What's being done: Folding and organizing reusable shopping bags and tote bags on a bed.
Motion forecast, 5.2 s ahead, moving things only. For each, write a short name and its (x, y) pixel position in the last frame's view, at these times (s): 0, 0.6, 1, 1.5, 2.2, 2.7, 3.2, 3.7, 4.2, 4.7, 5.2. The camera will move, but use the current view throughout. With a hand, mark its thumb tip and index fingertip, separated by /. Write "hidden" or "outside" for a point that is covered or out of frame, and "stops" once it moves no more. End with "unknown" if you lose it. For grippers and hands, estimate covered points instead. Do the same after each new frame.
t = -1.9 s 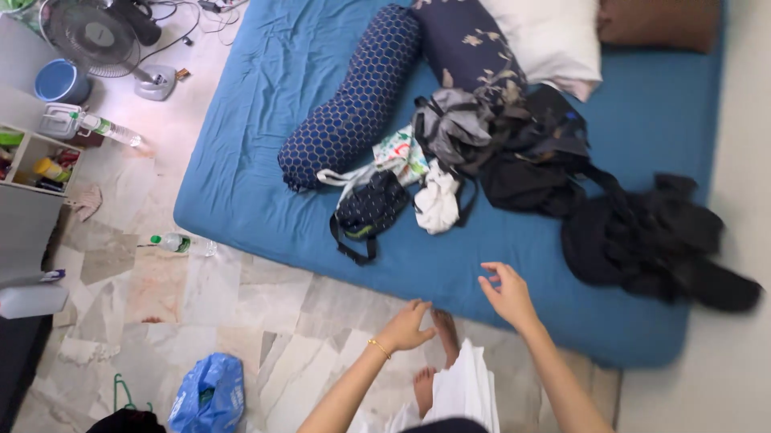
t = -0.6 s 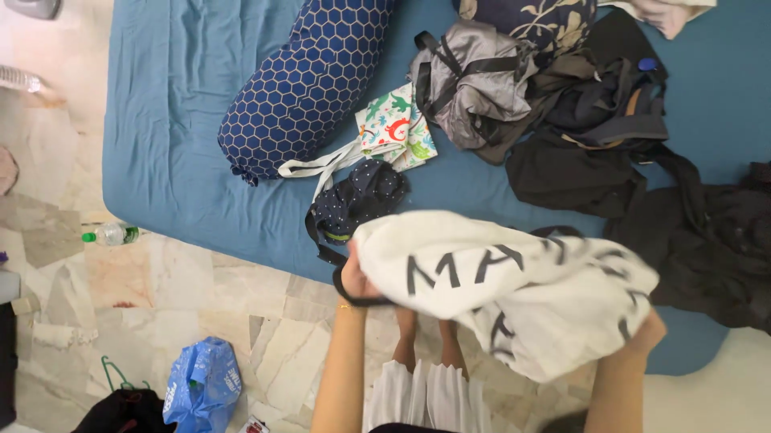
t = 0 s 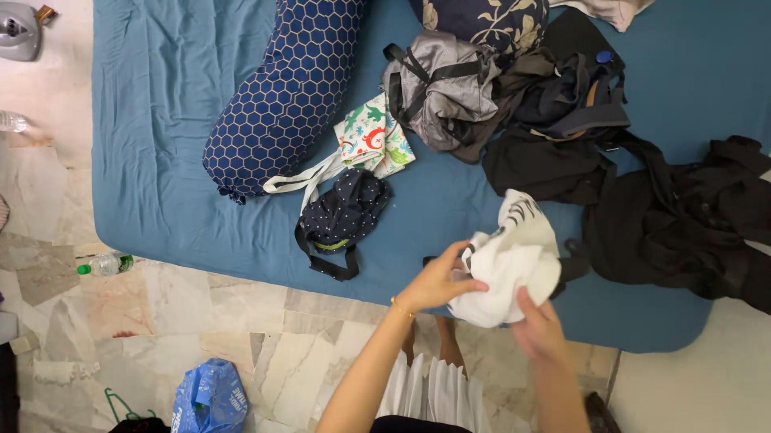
white MANGO tote bag with black straps: (508, 265) (482, 234) (551, 193) (486, 201) (494, 241) (508, 250) (514, 232) (487, 239) (493, 251) stops
left hand: (482, 286)/(471, 246) (459, 252)/(460, 247) (466, 201)/(456, 186) (434, 246)/(422, 238) (411, 245)/(408, 239) (431, 239)/(429, 230) (448, 253)/(412, 230) (434, 275)/(424, 261) (432, 283)/(440, 274) (443, 268)/(448, 254) (433, 280)/(446, 265)
right hand: (534, 285)/(515, 263) (529, 256)/(527, 250) (658, 276)/(657, 267) (561, 261)/(575, 261) (578, 245)/(576, 228) (565, 255)/(558, 240) unknown

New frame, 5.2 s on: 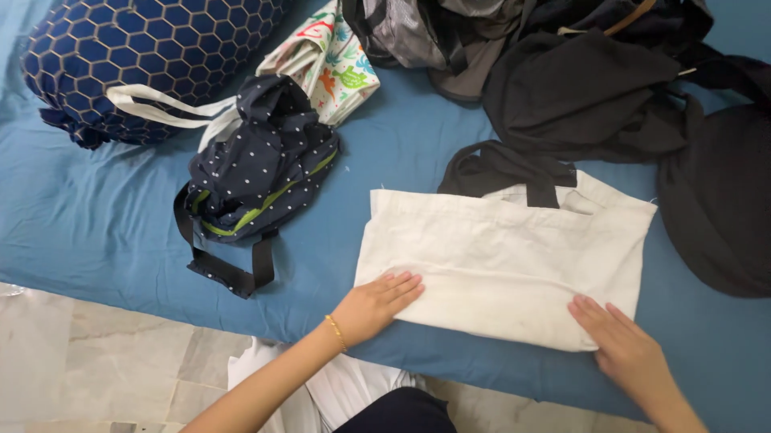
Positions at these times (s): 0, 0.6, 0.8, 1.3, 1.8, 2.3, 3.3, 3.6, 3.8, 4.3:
white MANGO tote bag with black straps: (506, 259) (518, 277) (521, 275) (519, 319) (518, 330) (511, 338) (519, 327) (524, 331) (515, 315) (487, 310)
left hand: (394, 317)/(420, 289) (424, 298)/(444, 281) (434, 321)/(445, 279) (395, 333)/(422, 311) (435, 346)/(449, 318) (422, 345)/(430, 320) (473, 345)/(505, 308) (550, 363)/(543, 323) (554, 345)/(582, 322) (551, 363)/(562, 342)
right hand: (593, 349)/(571, 302) (563, 334)/(576, 320) (458, 331)/(469, 292) (561, 369)/(538, 334) (509, 350)/(520, 326) (532, 360)/(526, 332) (527, 357)/(545, 324) (604, 358)/(687, 390) (600, 336)/(668, 347) (578, 342)/(588, 326)

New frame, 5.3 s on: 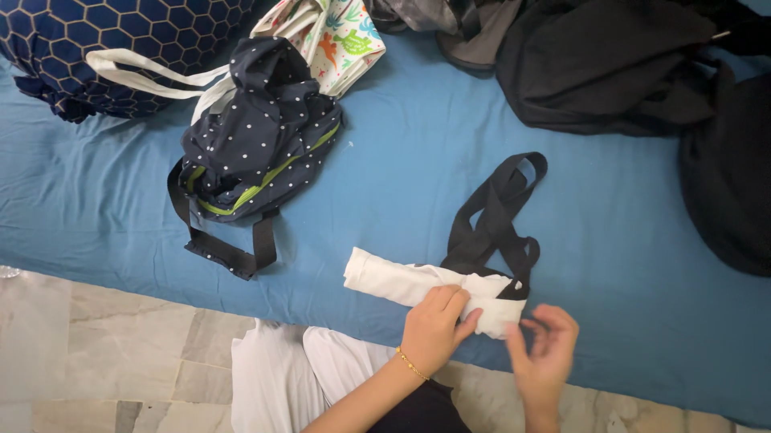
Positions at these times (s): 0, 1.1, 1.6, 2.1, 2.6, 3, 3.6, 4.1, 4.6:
white MANGO tote bag with black straps: (436, 289) (406, 290) (410, 271) (438, 263) (406, 245) (391, 242) (460, 308) (418, 320) (419, 276)
left hand: (475, 311)/(467, 295) (383, 292)/(365, 276) (453, 292)/(372, 247) (467, 290)/(416, 244) (420, 251)/(374, 226) (421, 256)/(357, 222) (454, 318)/(466, 309) (427, 349)/(379, 296) (402, 269)/(376, 252)
right hand: (490, 333)/(514, 312) (412, 300)/(427, 277) (441, 317)/(451, 296) (533, 203)/(543, 207) (606, 221)/(594, 222) (585, 291)/(576, 282) (483, 297)/(484, 262) (460, 289)/(446, 290) (449, 333)/(459, 330)

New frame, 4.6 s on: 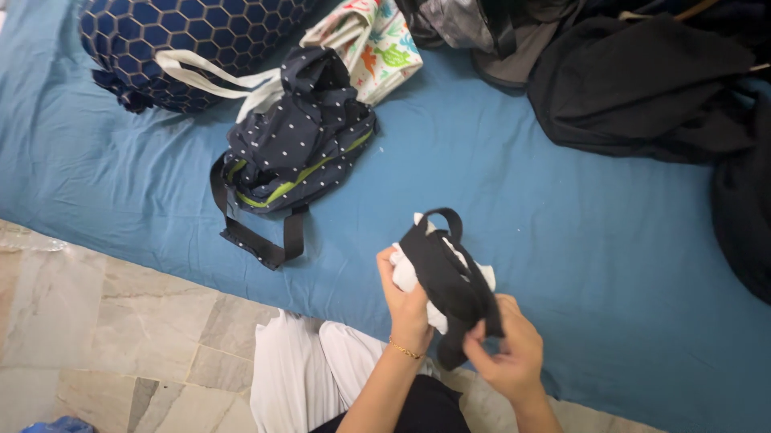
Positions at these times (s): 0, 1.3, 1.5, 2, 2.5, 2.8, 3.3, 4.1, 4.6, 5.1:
white MANGO tote bag with black straps: (443, 277) (380, 247) (427, 280) (454, 301) (477, 297) (484, 279) (500, 346) (512, 374) (460, 290) (496, 215)
left hand: (429, 268)/(404, 251) (372, 245)/(381, 252) (406, 280)/(412, 253) (462, 325)/(448, 259) (461, 305)/(466, 262) (461, 345)/(474, 311) (477, 428)/(476, 408) outside/(434, 403) (444, 308)/(422, 246) (441, 224)/(421, 166)

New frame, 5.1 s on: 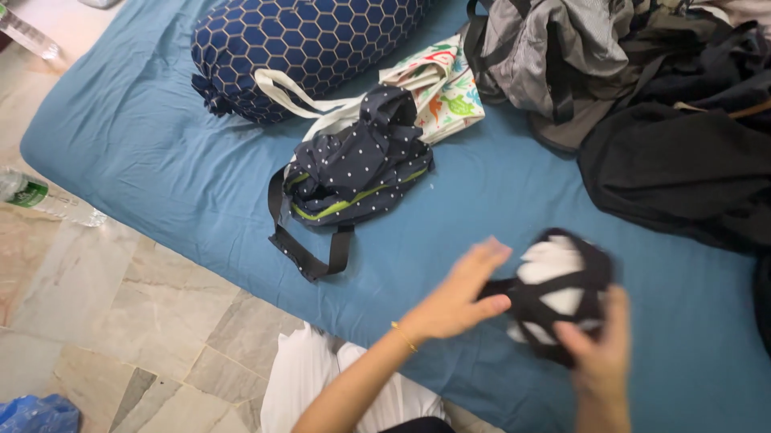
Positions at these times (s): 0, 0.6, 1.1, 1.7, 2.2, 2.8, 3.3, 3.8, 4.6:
white MANGO tote bag with black straps: (560, 295) (604, 253) (606, 272) (606, 272) (606, 272) (606, 272) (612, 266) (767, 379) outside
navy polka-dot bag: (359, 160) (240, 130) (298, 139) (291, 137) stops
white bag with colorful dinosaur print: (436, 87) (436, 87) (415, 93) (431, 147) (445, 150) (420, 60) stops
gray duffel bag with black handles: (548, 54) (548, 54) (548, 54) (548, 54) (553, 11) (511, 115) (449, 48) (526, 269) (499, 268)
left hand: (501, 292)/(487, 231) (238, 165)/(220, 162) (331, 187)/(294, 158) (314, 203)/(273, 160) (455, 254)/(439, 200) (550, 143)/(498, 38) (519, 88)/(506, 75) (531, 148)/(532, 72) (384, 186)/(379, 156)
right hand: (568, 324)/(600, 271) (603, 250)/(640, 234) (439, 112)/(436, 97) (451, 225)/(440, 209) (557, 43)/(563, 31) (608, 92)/outside (579, 269)/(638, 240) (721, 351)/outside (648, 256)/(630, 261)

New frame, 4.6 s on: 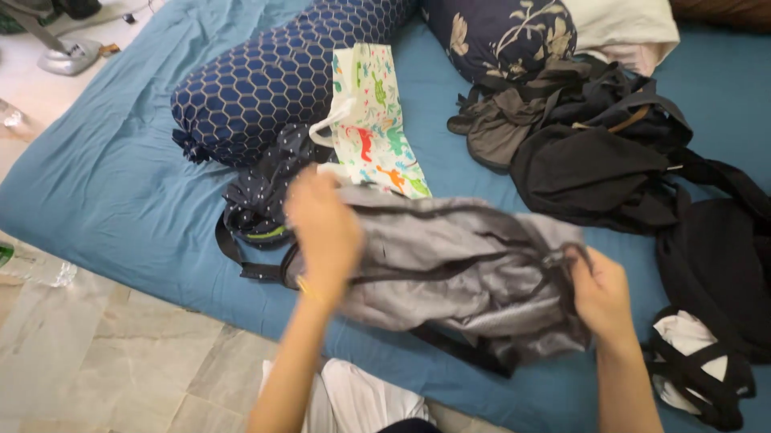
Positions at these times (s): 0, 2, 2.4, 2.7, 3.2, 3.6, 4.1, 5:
gray duffel bag with black handles: (452, 274) (465, 265) (467, 287) (470, 250) (482, 183) (447, 245) (444, 263) (446, 272)
left hand: (348, 213)/(343, 189) (278, 281)/(279, 276) (370, 215)/(334, 209) (327, 166)/(319, 176) (241, 211)/(255, 197) (333, 326)/(348, 315) (387, 345)/(392, 324) (388, 353)/(404, 334)
right hand: (567, 253)/(556, 259) (665, 374)/(648, 353) (570, 214)/(587, 209) (623, 173)/(624, 188) (648, 281)/(653, 255) (581, 355)/(560, 334) (556, 335)/(559, 324) (485, 374)/(465, 344)

